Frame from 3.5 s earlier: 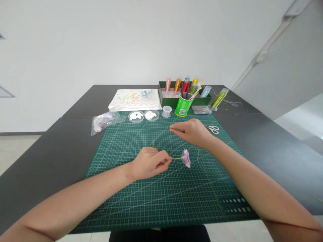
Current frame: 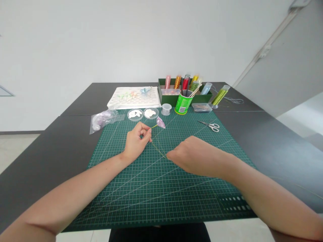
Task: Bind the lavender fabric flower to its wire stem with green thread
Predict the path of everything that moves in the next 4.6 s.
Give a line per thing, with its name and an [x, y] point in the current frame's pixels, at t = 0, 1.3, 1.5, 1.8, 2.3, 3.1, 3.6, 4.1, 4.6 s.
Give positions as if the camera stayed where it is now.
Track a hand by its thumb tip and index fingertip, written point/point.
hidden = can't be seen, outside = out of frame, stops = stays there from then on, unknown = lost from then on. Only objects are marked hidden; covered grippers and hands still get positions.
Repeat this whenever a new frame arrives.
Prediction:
lavender fabric flower on wire stem: [160, 123] [176, 143] [168, 132] [166, 128] [164, 127] [163, 126] [165, 129] [165, 127] [147, 115]
thin green thread: [160, 149] [163, 141] [161, 143] [159, 148] [158, 150] [164, 154] [163, 150] [162, 147] [181, 119]
left hand: [150, 130]/[149, 132] [162, 147]/[161, 150] [155, 138]/[155, 141] [153, 134]/[153, 136] [154, 134]/[154, 135] [158, 135]/[157, 138] [162, 137]/[159, 141] [162, 137]/[160, 140] [147, 124]/[145, 127]
right hand: [178, 156]/[182, 164] [166, 138]/[164, 141] [165, 145]/[163, 148] [165, 155]/[161, 157] [163, 157]/[160, 160] [170, 130]/[166, 127] [158, 134]/[158, 136] [160, 135]/[159, 138] [209, 112]/[216, 119]

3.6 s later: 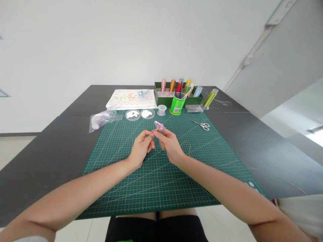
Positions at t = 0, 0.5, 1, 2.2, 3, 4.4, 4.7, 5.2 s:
lavender fabric flower on wire stem: [159, 126] [159, 125] [143, 114] [160, 128] [183, 110] [160, 128] [158, 125] [160, 127]
thin green thread: [157, 145] [156, 142] [174, 119] [157, 143] [170, 127] [154, 145] [156, 136] [156, 140]
left hand: [156, 133]/[154, 137] [156, 133]/[154, 136] [144, 122]/[141, 125] [158, 136]/[156, 139] [163, 144]/[163, 149] [158, 138]/[156, 141] [155, 135]/[155, 138] [153, 135]/[153, 137]
right hand: [152, 131]/[153, 133] [154, 131]/[154, 134] [198, 112]/[205, 118] [154, 133]/[157, 135] [174, 116]/[182, 121] [155, 133]/[158, 137] [157, 133]/[159, 136] [158, 143]/[157, 145]

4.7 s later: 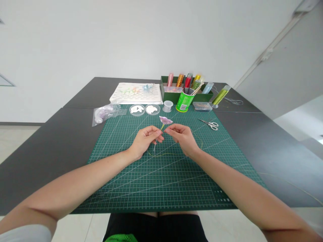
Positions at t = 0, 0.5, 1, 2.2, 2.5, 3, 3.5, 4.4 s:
lavender fabric flower on wire stem: [166, 121] [168, 123] [177, 141] [165, 121] [164, 120] [160, 120] [164, 122] [168, 123]
thin green thread: [164, 132] [163, 137] [169, 134] [162, 137] [163, 137] [171, 122] [160, 134] [162, 140]
left hand: [163, 132]/[161, 135] [160, 131]/[159, 133] [165, 141]/[164, 142] [155, 129]/[155, 127] [156, 131]/[157, 128] [158, 129]/[157, 131] [160, 133]/[159, 134] [165, 136]/[162, 138]
right hand: [165, 129]/[166, 133] [166, 140]/[163, 142] [172, 131]/[168, 131] [167, 144]/[163, 143] [168, 141]/[165, 143] [175, 118]/[181, 125] [164, 132]/[158, 132] [164, 128]/[164, 131]

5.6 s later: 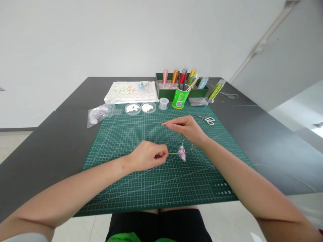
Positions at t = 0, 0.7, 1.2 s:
lavender fabric flower on wire stem: [181, 153] [161, 118] [157, 116]
thin green thread: [165, 135] [156, 133] [154, 138]
left hand: [164, 155]/[163, 159] [148, 127]/[148, 130] [146, 124]/[146, 127]
right hand: [165, 126]/[162, 126] [160, 136]/[158, 137] [160, 147]/[157, 147]

